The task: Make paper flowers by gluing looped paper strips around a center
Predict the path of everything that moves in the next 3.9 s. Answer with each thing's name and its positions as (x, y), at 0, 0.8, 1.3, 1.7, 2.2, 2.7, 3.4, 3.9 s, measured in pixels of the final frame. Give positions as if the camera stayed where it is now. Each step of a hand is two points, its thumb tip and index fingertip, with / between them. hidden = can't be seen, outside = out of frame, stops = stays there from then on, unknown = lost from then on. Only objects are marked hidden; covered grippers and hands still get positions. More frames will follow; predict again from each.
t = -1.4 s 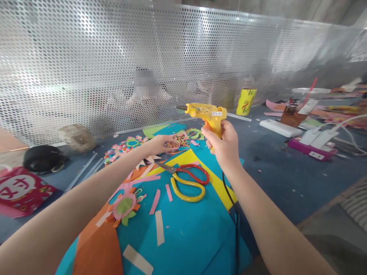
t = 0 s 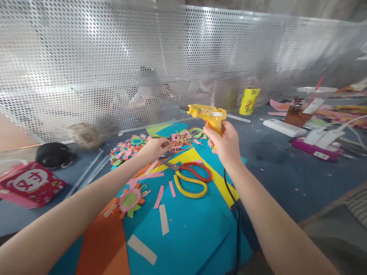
yellow hot glue gun: (210, 117) (176, 150) (164, 154) (157, 154) (137, 170) (139, 174) (132, 178) (134, 177)
pink paper strip: (159, 196) (159, 196) (160, 189) (143, 183) (119, 177) (120, 178) stops
left hand: (171, 145)/(171, 146) (162, 206)/(161, 190) (154, 195)/(160, 194) (143, 188)/(145, 181) (124, 180)/(127, 181) (121, 178)/(129, 184) (119, 180)/(126, 183) (119, 180)/(126, 182)
right hand: (205, 127)/(212, 126) (181, 152)/(189, 146) (179, 157)/(185, 150) (175, 159)/(183, 152) (167, 176)/(175, 162) (168, 178)/(177, 166) (166, 179)/(174, 171) (167, 179)/(175, 170)

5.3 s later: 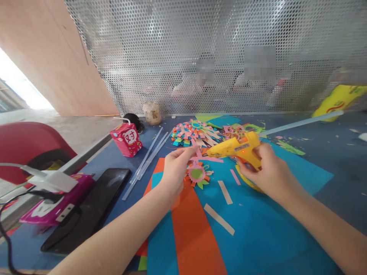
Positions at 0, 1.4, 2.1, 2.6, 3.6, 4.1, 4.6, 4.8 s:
yellow hot glue gun: (241, 148) (259, 145) (282, 155) stops
paper flower with green center: (197, 173) (197, 173) (197, 173) (197, 177) (200, 179) (200, 182) (202, 174) (203, 173)
pink paper strip: (197, 149) (199, 144) (188, 148) (185, 146) (186, 147) (186, 148) (186, 144) (185, 142)
left hand: (198, 149)/(199, 152) (201, 144)/(203, 148) (190, 145)/(190, 149) (186, 144)/(189, 147) (189, 146)/(190, 150) (190, 145)/(190, 148) (188, 143)/(187, 148) (186, 142)/(186, 147)
right hand: (238, 161)/(248, 155) (251, 147)/(252, 144) (205, 165)/(198, 162) (203, 169)/(193, 165) (208, 179)/(197, 166) (210, 176)/(200, 168) (209, 168)/(206, 160) (208, 174)/(205, 161)

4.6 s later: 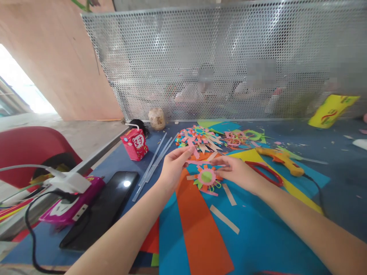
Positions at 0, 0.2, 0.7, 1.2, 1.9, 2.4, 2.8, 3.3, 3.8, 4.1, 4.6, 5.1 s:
paper flower with green center: (206, 177) (207, 177) (210, 173) (213, 165) (221, 159) stops
pink paper strip: (193, 148) (192, 147) (188, 146) (189, 147) (188, 147) (191, 152) (194, 153) (199, 155) stops
left hand: (195, 148)/(194, 152) (194, 147)/(193, 151) (191, 146)/(191, 150) (191, 145)/(191, 151) (191, 147)/(191, 151) (198, 151)/(198, 154) (201, 153)/(200, 154) (204, 155)/(205, 157) (205, 156)/(206, 157) (205, 156)/(205, 158) (206, 156)/(206, 158) (206, 156)/(205, 153)
right hand: (213, 171)/(210, 163) (213, 176)/(209, 165) (216, 174)/(212, 167) (217, 167)/(219, 160) (219, 163)/(221, 160) (219, 159)/(220, 159) (219, 160)/(221, 159) (218, 161)/(217, 159) (218, 160)/(219, 160) (219, 160)/(222, 160) (219, 159)/(219, 158) (218, 159)/(218, 157)

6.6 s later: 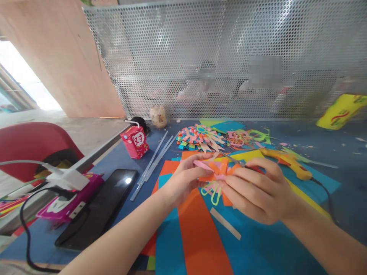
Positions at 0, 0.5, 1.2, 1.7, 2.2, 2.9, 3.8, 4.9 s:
paper flower with green center: (220, 176) (220, 176) (219, 177) (221, 176) (220, 173) (224, 157) (219, 163) (219, 171)
pink paper strip: (204, 166) (203, 165) (202, 165) (203, 165) (204, 163) (206, 151) (202, 158) (210, 192)
left hand: (213, 171)/(214, 157) (214, 170)/(213, 156) (214, 172)/(213, 156) (214, 172)/(212, 155) (213, 169)/(211, 154) (201, 160)/(204, 151) (201, 152)/(199, 151) (215, 170)/(211, 163)
right hand: (230, 189)/(222, 191) (230, 192)/(223, 191) (230, 193)/(223, 192) (229, 191)/(224, 192) (229, 189)/(222, 190) (222, 156)/(225, 155) (217, 163)/(218, 159) (226, 171)/(220, 165)

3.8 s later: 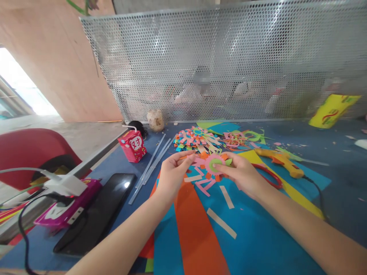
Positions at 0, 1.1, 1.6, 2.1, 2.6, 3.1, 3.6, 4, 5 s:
yellow hot glue gun: (281, 160) (281, 160) (273, 155) (274, 136) (242, 150) (240, 154) (240, 153) (237, 157) (236, 156)
paper flower with green center: (214, 164) (214, 172) (209, 162) (207, 161) (203, 162) (202, 161) stops
pink paper strip: (198, 160) (206, 193) (210, 182) (207, 181) (207, 179) (206, 177) (205, 175) stops
left hand: (196, 154)/(195, 153) (210, 171)/(206, 164) (205, 164)/(200, 162) (204, 164)/(197, 161) (202, 162)/(196, 162) (198, 162)/(194, 161) (196, 162)/(193, 161) (197, 162)/(191, 161) (200, 160)/(193, 161)
right hand: (213, 164)/(214, 161) (220, 172)/(215, 166) (264, 157)/(278, 157) (270, 144)/(277, 143) (243, 161)/(250, 154) (245, 162)/(249, 159) (247, 161)/(251, 158) (249, 164)/(248, 163) (251, 163)/(246, 161)

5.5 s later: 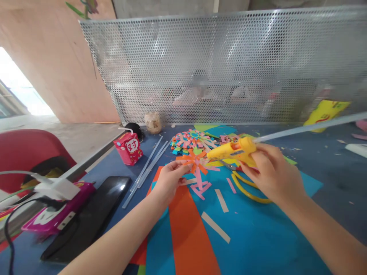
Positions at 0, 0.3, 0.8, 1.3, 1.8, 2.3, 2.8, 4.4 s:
yellow hot glue gun: (236, 150) (258, 142) (267, 157) (272, 159) (279, 162) stops
paper flower with green center: (195, 161) (197, 161) (198, 161) (199, 161) (213, 176) (219, 172) (220, 173) (232, 190)
pink paper strip: (198, 179) (199, 179) (199, 180) (199, 180) (209, 197) (206, 169) (205, 154) hidden
left hand: (195, 162)/(189, 166) (194, 162)/(188, 165) (194, 162)/(190, 165) (194, 162)/(190, 165) (208, 175)/(204, 176) (204, 167)/(204, 176) (206, 183)/(219, 165) (213, 198)/(220, 164)
right hand: (245, 161)/(248, 155) (253, 153)/(266, 147) (263, 159)/(263, 163) unknown

